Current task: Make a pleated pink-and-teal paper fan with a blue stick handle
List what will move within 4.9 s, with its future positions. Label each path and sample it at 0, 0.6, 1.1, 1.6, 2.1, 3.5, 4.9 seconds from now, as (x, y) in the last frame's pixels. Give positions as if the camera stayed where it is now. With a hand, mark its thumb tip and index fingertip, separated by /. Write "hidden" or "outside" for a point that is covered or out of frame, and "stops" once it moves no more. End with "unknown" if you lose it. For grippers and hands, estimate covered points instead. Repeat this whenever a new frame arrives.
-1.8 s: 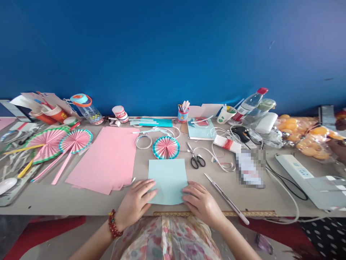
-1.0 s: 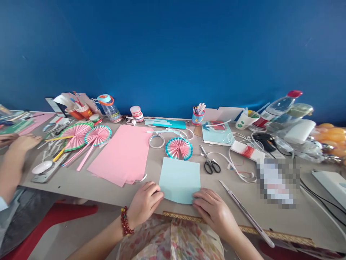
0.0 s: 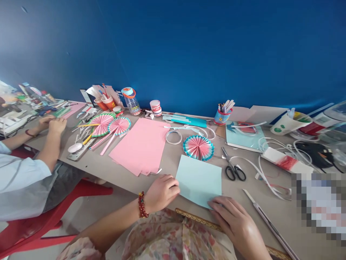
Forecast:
left hand: (178, 192)/(178, 194) (176, 191)/(177, 195) (176, 189)/(174, 192) (176, 189)/(173, 191) (175, 189)/(174, 193) (176, 190)/(172, 192) (176, 198)/(190, 204)
right hand: (215, 211)/(209, 205) (215, 210)/(212, 210) (217, 207)/(216, 211) (218, 207)/(221, 214) (217, 210)/(219, 214) (217, 214)/(222, 219) (218, 213)/(218, 212)

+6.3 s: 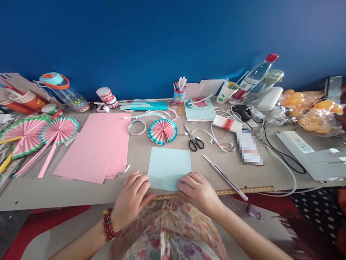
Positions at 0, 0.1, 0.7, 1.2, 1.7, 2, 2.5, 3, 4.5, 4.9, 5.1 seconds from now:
left hand: (152, 192)/(152, 186) (154, 189)/(156, 184) (154, 186)/(156, 188) (153, 185)/(154, 187) (153, 180)/(148, 184) (153, 180)/(146, 184) (152, 180)/(146, 185) (150, 180)/(149, 178) (150, 213)/(151, 185) (145, 195)/(150, 185) (149, 188)/(152, 186)
right hand: (181, 189)/(181, 189) (181, 187)/(181, 189) (182, 186)/(182, 189) (183, 185)/(183, 188) (183, 181)/(187, 185) (184, 181)/(189, 185) (183, 179)/(190, 184) (184, 179)/(189, 183) (196, 194)/(187, 183) (192, 188)/(187, 185) (189, 184)/(186, 186)

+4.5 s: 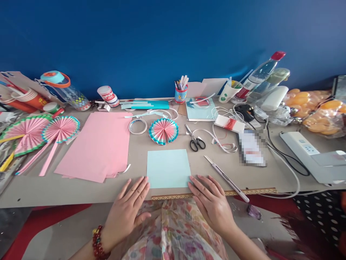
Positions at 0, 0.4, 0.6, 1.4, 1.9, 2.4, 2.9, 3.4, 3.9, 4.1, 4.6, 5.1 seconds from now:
light blue paper sheet: (169, 168) (168, 168) (167, 168) (166, 167) (167, 164) (170, 168) (169, 164) (166, 161) stops
craft knife: (227, 179) (227, 179) (227, 179) (227, 179) (224, 175) (218, 181) (215, 188) (211, 187) (209, 183) (210, 183) (208, 184) (208, 185)
left hand: (150, 212)/(151, 185) (146, 194)/(150, 185) (149, 188)/(152, 186) (153, 185)/(156, 186) (162, 185)/(164, 178) (164, 187)/(168, 190) (163, 183)/(167, 185) (165, 177)/(168, 176) (175, 192)/(185, 180) (179, 200)/(184, 176) (178, 207)/(185, 179) (180, 211)/(185, 179)
right hand: (197, 195)/(188, 183) (193, 188)/(188, 185) (189, 184)/(187, 186) (188, 184)/(185, 183) (217, 175)/(215, 167) (217, 180)/(212, 176) (214, 190)/(203, 183) (207, 185)/(200, 181) (206, 181)/(200, 178) (207, 182)/(200, 178) (206, 185)/(198, 178) (207, 186)/(197, 179)

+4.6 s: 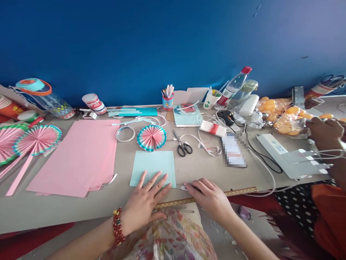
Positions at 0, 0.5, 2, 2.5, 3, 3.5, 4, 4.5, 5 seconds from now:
light blue paper sheet: (154, 168) (154, 168) (154, 161) stops
craft knife: (195, 188) (195, 190) (193, 182) (184, 182) (183, 182) (177, 184) (176, 184) (168, 185) (168, 185)
left hand: (167, 216)/(173, 185) (168, 220)/(173, 186) (173, 208)/(171, 172) (174, 208)/(171, 171) (161, 205)/(160, 169) unknown
right hand: (193, 189)/(185, 183) (194, 191)/(185, 184) (188, 181)/(183, 178) (181, 182)/(178, 179) (179, 182)/(175, 179) (173, 184)/(170, 180) (172, 183)/(169, 180) (164, 185)/(161, 182) (163, 184)/(160, 183)

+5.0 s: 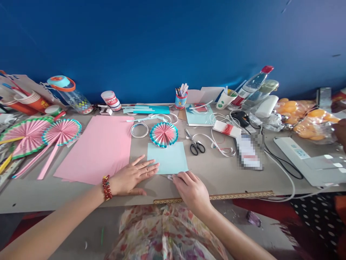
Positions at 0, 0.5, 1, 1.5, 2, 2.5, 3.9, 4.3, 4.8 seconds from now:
craft knife: (181, 181) (176, 181) (173, 182) (167, 182) (214, 172) stops
narrow light blue paper strip: hidden hidden hidden hidden hidden (166, 177) (133, 149) stops
left hand: (148, 197)/(160, 170) (147, 198)/(159, 169) (147, 199)/(159, 168) (147, 199)/(159, 167) (154, 173)/(155, 168) (152, 171)/(153, 173) (152, 171)/(150, 173) stops
right hand: (176, 180)/(173, 179) (171, 180)/(168, 177) (168, 180)/(165, 178) (161, 182)/(159, 180) (206, 168)/(202, 162) (186, 180)/(182, 170) (180, 171)/(182, 174) stops

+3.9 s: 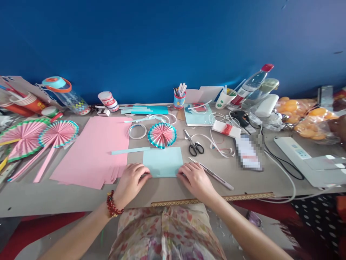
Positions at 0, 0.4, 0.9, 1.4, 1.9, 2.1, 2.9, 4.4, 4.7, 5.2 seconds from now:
left hand: (150, 173)/(149, 175) (149, 173)/(148, 174) (149, 173)/(148, 172) (148, 173)/(149, 170) (147, 174)/(148, 166) (145, 174)/(145, 161) (144, 174)/(145, 166) (148, 174)/(145, 176) stops

